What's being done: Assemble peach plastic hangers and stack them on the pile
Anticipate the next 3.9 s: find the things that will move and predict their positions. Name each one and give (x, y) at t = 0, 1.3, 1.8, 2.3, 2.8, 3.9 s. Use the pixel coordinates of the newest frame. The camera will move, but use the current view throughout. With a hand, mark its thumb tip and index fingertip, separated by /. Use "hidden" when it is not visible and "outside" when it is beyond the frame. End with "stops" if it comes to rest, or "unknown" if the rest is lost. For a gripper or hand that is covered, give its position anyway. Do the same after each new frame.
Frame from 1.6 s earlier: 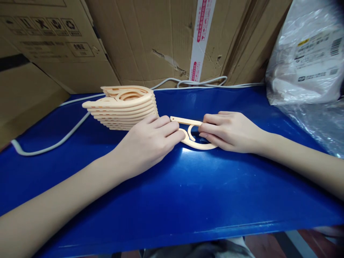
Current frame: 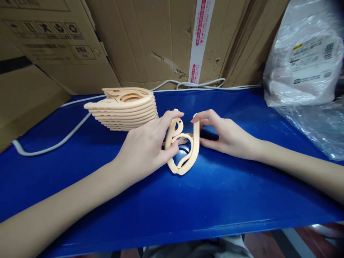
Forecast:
peach plastic folding hanger: (182, 145) (174, 142) (177, 143) (179, 145) (179, 139) (186, 138)
small peach plastic clip: hidden (206, 123) (216, 128) (204, 126) (201, 131) hidden
left hand: (176, 140)/(182, 116) (167, 134)/(170, 134) (186, 146)/(190, 134) (190, 155)/(181, 154) (187, 144)/(181, 147) (187, 146)/(194, 141)
right hand: (198, 139)/(194, 123) (203, 124)/(199, 131) (206, 133)/(207, 127) (201, 130)/(201, 132) (203, 130)/(209, 140) (200, 143)/(205, 139)

